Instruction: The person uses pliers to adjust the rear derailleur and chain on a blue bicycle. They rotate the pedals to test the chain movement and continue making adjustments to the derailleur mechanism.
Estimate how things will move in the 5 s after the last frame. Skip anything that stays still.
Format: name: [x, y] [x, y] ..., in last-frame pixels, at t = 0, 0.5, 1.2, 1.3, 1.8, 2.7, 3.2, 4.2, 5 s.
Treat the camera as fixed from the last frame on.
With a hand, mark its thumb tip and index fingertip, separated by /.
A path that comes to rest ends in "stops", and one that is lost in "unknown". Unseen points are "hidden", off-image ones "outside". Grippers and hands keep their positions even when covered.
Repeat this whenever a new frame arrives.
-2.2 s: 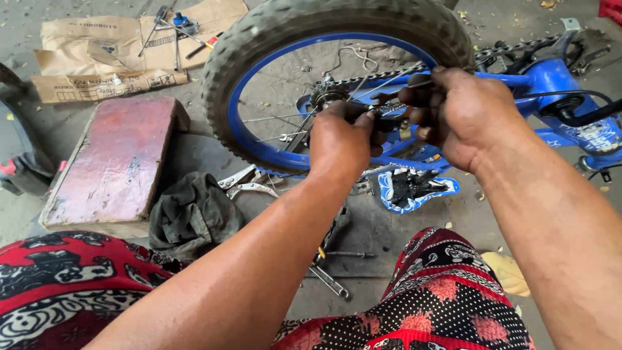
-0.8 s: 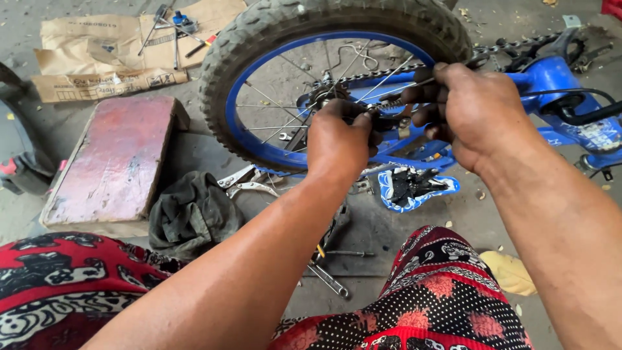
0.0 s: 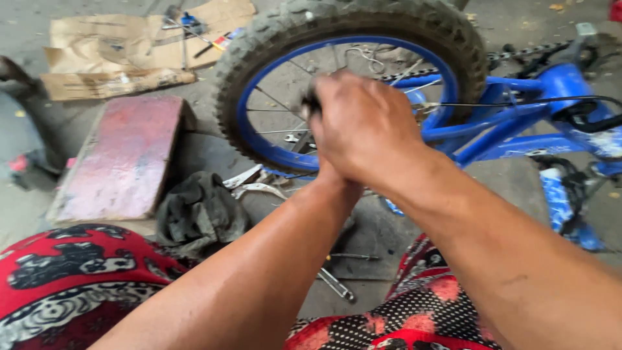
dark metal open-ended wrench: [441, 89] [444, 85] [424, 88] [418, 84] [447, 77] [438, 86] [411, 82] [424, 91] [438, 85]
left hand: [383, 113]/[379, 119] [377, 118]/[381, 117] [377, 119]/[383, 122] [377, 121]/[383, 122] [375, 117]/[379, 115] [372, 119]/[376, 113] [373, 120]/[372, 118] [373, 120]/[375, 118] [375, 130]/[368, 122]
right hand: [318, 107]/[335, 100] [454, 75]/[435, 89] [422, 74]/[406, 92] [407, 74]/[400, 98] [446, 61]/[426, 82] [444, 75]/[421, 89] [401, 77]/[397, 103] [426, 78]/[410, 98] [337, 108]/[349, 100]

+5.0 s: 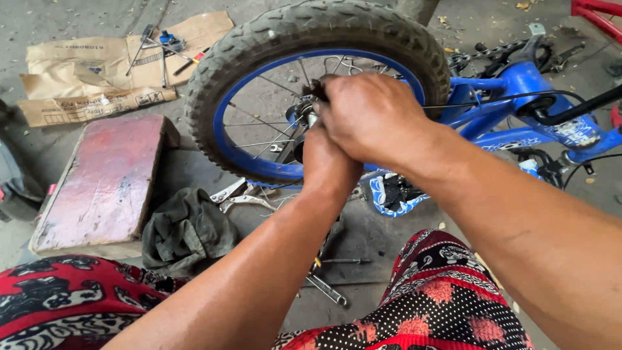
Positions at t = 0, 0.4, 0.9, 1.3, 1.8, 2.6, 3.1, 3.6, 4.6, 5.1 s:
dark metal open-ended wrench: [418, 82] [425, 79] [415, 85] [398, 80] [398, 71] [396, 81] [410, 69] [411, 84] [424, 72] [410, 79]
left hand: [360, 128]/[354, 120] [356, 119]/[358, 117] [355, 114]/[361, 112] [356, 118]/[358, 121] [355, 118]/[360, 118] [355, 120]/[358, 120] [354, 118]/[356, 118] stops
right hand: [321, 109]/[333, 100] [419, 71]/[401, 83] [416, 73]/[402, 87] [384, 75]/[381, 101] [388, 66]/[381, 83] [383, 77]/[381, 98] [401, 62]/[391, 84] [416, 77]/[399, 89] [419, 63]/[406, 85] [407, 72]/[394, 87]

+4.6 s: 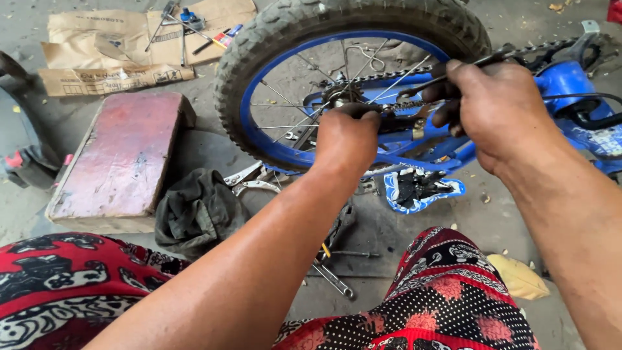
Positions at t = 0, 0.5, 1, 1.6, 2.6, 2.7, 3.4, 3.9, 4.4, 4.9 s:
dark metal open-ended wrench: [455, 72] [439, 78] [365, 85] [445, 77] [453, 59] [447, 65] [403, 71] [458, 65] [433, 103] [412, 136]
left hand: [376, 115]/[379, 113] [376, 113]/[380, 110] [371, 109]/[377, 114] [374, 111]/[375, 113] [372, 111]/[367, 117] [373, 112]/[369, 117] [369, 114]/[369, 124] [368, 112]/[363, 114] [375, 123]/[364, 123] [391, 127]/[377, 129]
right hand: [450, 63]/[434, 84] [436, 72]/[420, 86] [354, 103]/[379, 97] [439, 71]/[422, 85] [444, 49]/[427, 71] [444, 59]/[427, 72] [388, 77]/[408, 101] [437, 64]/[432, 87] [381, 120]/[362, 125] [385, 108]/[368, 117]

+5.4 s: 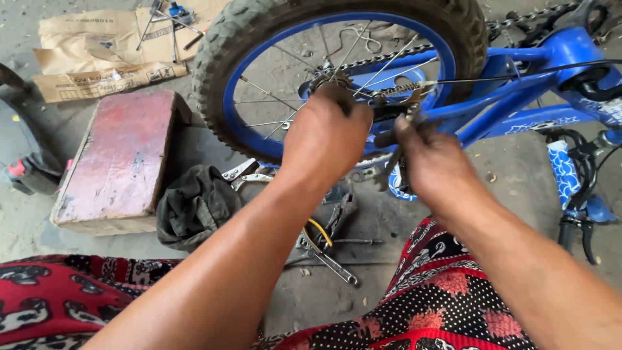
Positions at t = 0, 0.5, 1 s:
dark metal open-ended wrench: [398, 151] [459, 52] [441, 61]
left hand: [364, 107]/[348, 104] [381, 96]/[385, 97] [380, 96]/[385, 97]
right hand: [399, 119]/[390, 142] [468, 34]/[455, 51] [453, 46]/[436, 67]

